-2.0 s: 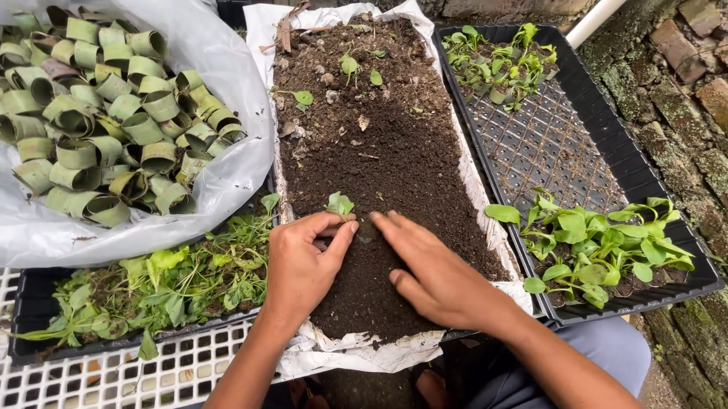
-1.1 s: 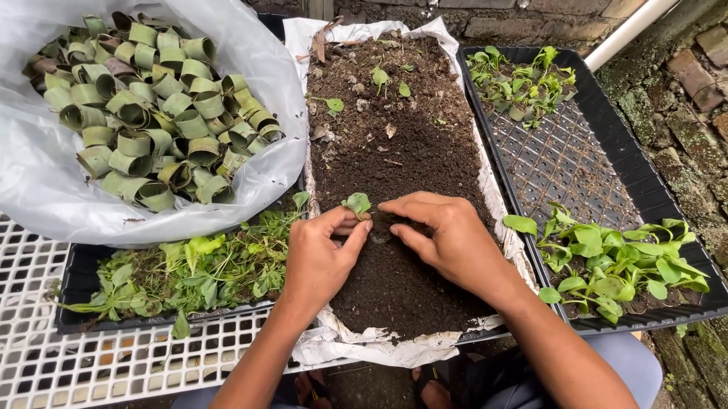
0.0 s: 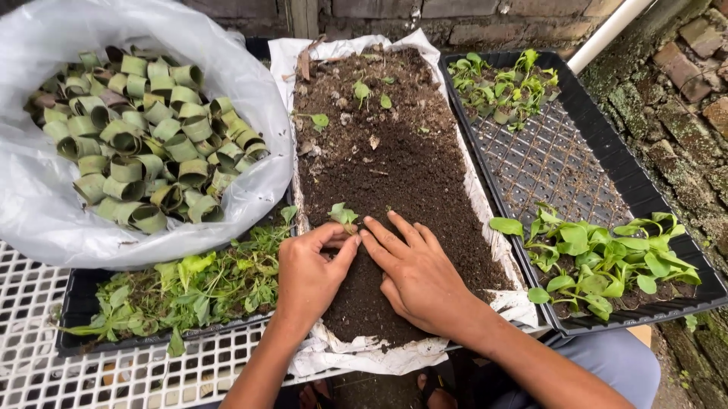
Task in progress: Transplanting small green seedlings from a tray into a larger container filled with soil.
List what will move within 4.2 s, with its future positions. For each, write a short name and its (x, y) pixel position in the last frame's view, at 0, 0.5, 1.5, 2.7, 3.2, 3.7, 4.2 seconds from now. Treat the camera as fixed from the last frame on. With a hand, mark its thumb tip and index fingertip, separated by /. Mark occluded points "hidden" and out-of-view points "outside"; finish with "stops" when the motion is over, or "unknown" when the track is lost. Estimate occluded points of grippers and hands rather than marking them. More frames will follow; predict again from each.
broad-leaved seedling in a leaf pot: (344, 217) (351, 214) (383, 240) (597, 175) (597, 207) (614, 207) (614, 207)
left hand: (353, 240)/(357, 232) (352, 239)/(356, 229) (386, 268)/(361, 218) (346, 262)/(348, 252) (355, 259)/(351, 237) (413, 264)/(394, 278) (197, 144)/(191, 117)
right hand: (393, 274)/(362, 235) (399, 271)/(373, 224) (381, 274)/(381, 248) (585, 207)/(586, 197) (628, 233)/(595, 228) (423, 261)/(437, 260) (416, 271)/(423, 261)

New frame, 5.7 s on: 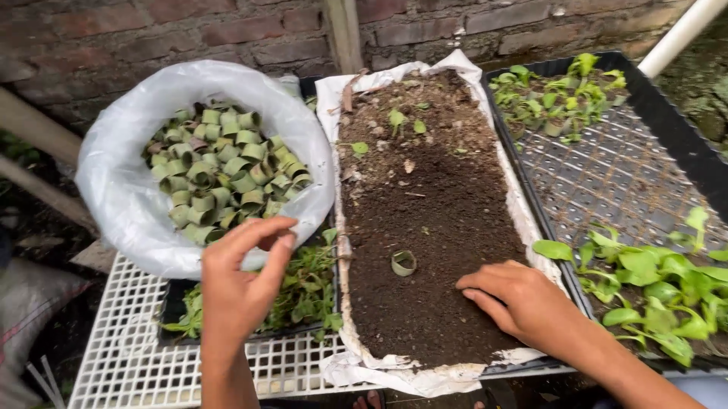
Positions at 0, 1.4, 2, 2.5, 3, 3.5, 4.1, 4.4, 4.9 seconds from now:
thin small-leaved seedling: hidden (401, 323) (432, 283) (360, 242) (357, 233) (382, 231) (413, 238) (415, 243) (403, 240)
left hand: (291, 236)/(298, 223) (403, 318)/(410, 315) (428, 304)/(436, 288) (354, 256)/(358, 248) (347, 247)/(355, 241) (369, 246)/(376, 240) (404, 247)/(407, 247) (404, 258)/(406, 249) (399, 258)/(405, 258)
right hand: (466, 295)/(458, 287) (415, 313)/(408, 292) (434, 299)/(425, 305) (473, 242)/(467, 217) (419, 232)/(407, 214) (423, 236)/(427, 235) (435, 320)/(440, 288) (433, 278)/(433, 281) (447, 211)/(427, 218)

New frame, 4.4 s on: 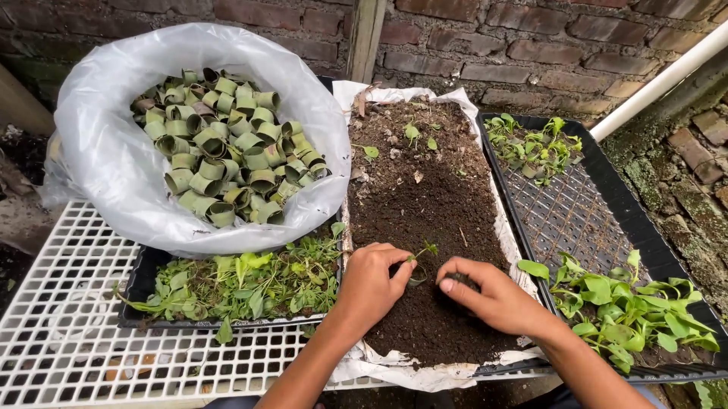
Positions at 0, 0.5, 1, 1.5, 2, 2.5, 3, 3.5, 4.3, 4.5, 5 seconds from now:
thin small-leaved seedling: (424, 251) (417, 245) (416, 244) (418, 243) (419, 244) (416, 245) (414, 241) (411, 240) (420, 254) (422, 258) (395, 232)
left hand: (413, 264)/(414, 256) (411, 262)/(416, 263) (409, 259)/(415, 258) (408, 256)/(413, 255) (409, 257)/(413, 257) (407, 262)/(415, 262) (409, 265)/(413, 268) (404, 265)/(407, 264) (404, 263)/(407, 254) (406, 264)/(409, 255) (383, 249)/(387, 241)
right hand: (442, 285)/(438, 289) (462, 224)/(443, 228) (473, 230)/(445, 233) (431, 309)/(411, 274) (433, 302)/(416, 278) (410, 287)/(412, 259) (425, 298)/(430, 273) (434, 263)/(419, 240) (442, 298)/(422, 264) (440, 301)/(417, 270) (400, 310)/(415, 259)

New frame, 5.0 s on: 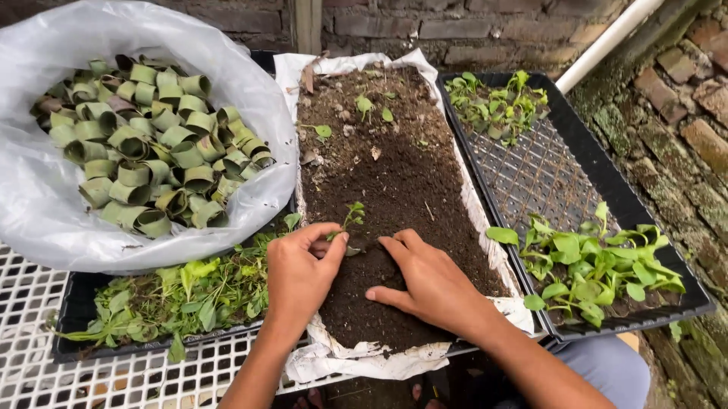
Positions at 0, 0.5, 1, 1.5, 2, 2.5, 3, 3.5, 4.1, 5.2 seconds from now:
thin small-leaved seedling: (353, 216) (380, 232) (376, 230) (378, 231) (380, 238) (374, 228) (376, 232) (376, 232) (380, 246) (379, 245)
left hand: (342, 235)/(346, 226) (368, 252)/(371, 247) (369, 248)/(373, 242) (367, 248)/(370, 241) (363, 247)/(372, 242) (361, 249)/(369, 245) (365, 248)/(366, 242) (365, 249)/(368, 241) (363, 248)/(366, 240) (359, 251)/(367, 244)
right hand: (368, 296)/(380, 240) (397, 261)/(387, 252) (395, 281)/(381, 244) (404, 288)/(382, 245) (399, 282)/(386, 255) (404, 309)/(392, 309) (414, 249)/(397, 236) (381, 289)/(376, 245) (390, 288)/(372, 247) (397, 287)/(371, 251)

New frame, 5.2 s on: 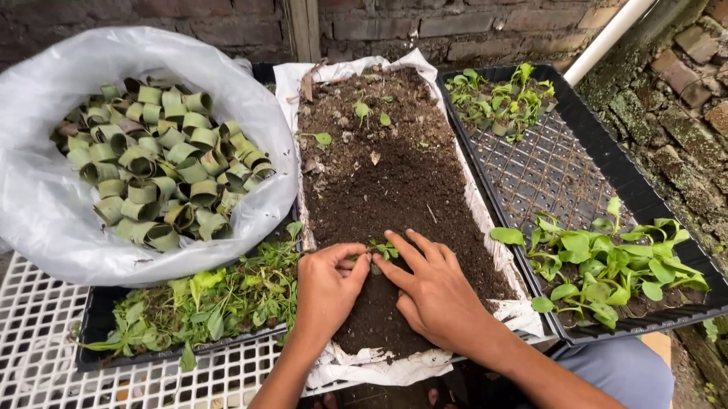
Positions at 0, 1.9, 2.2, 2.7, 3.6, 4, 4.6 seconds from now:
rolled leaf ring pot: (375, 267) (629, 233) (646, 230) (646, 230) (646, 230) (646, 230) hidden
thin small-leaved seedling: (383, 250) (625, 216) (633, 222) stops
rolled leaf ring pot: hidden hidden hidden hidden hidden (347, 244) (386, 263)
left hand: (364, 256)/(371, 249) (357, 285)/(348, 257) (364, 276)/(357, 247) (396, 278)/(398, 276) (184, 175)/(188, 173) (323, 250)/(350, 248) (296, 241)/(304, 233)
right hand: (403, 291)/(376, 256) (615, 239)/(629, 238) (646, 195)/(623, 168) (425, 276)/(424, 270) (444, 280)/(442, 276) (451, 272)/(449, 269) (457, 270)/(452, 265)

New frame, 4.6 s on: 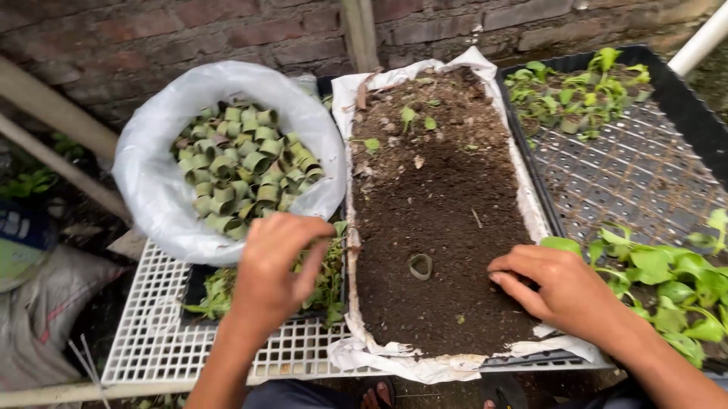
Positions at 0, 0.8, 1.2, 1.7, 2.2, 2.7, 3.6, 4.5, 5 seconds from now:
seedling with two oval leaves: hidden hidden (279, 283) (417, 294) (428, 271) (358, 224) (399, 238) (421, 245) (430, 237)
left hand: (327, 241)/(333, 234) (257, 290)/(253, 292) (288, 277)/(295, 282) (410, 302)/(412, 271) (440, 288)/(452, 270) (366, 240)/(368, 230) (406, 241)/(407, 230) (413, 254)/(419, 252) (429, 253)/(433, 252)
right hand: (494, 279)/(490, 273) (492, 287)/(493, 288) (462, 303)/(452, 282) (443, 290)/(434, 274) (436, 292)/(441, 320) (490, 226)/(485, 203) (473, 268)/(468, 244) (437, 310)/(451, 299) (459, 216)/(450, 227)

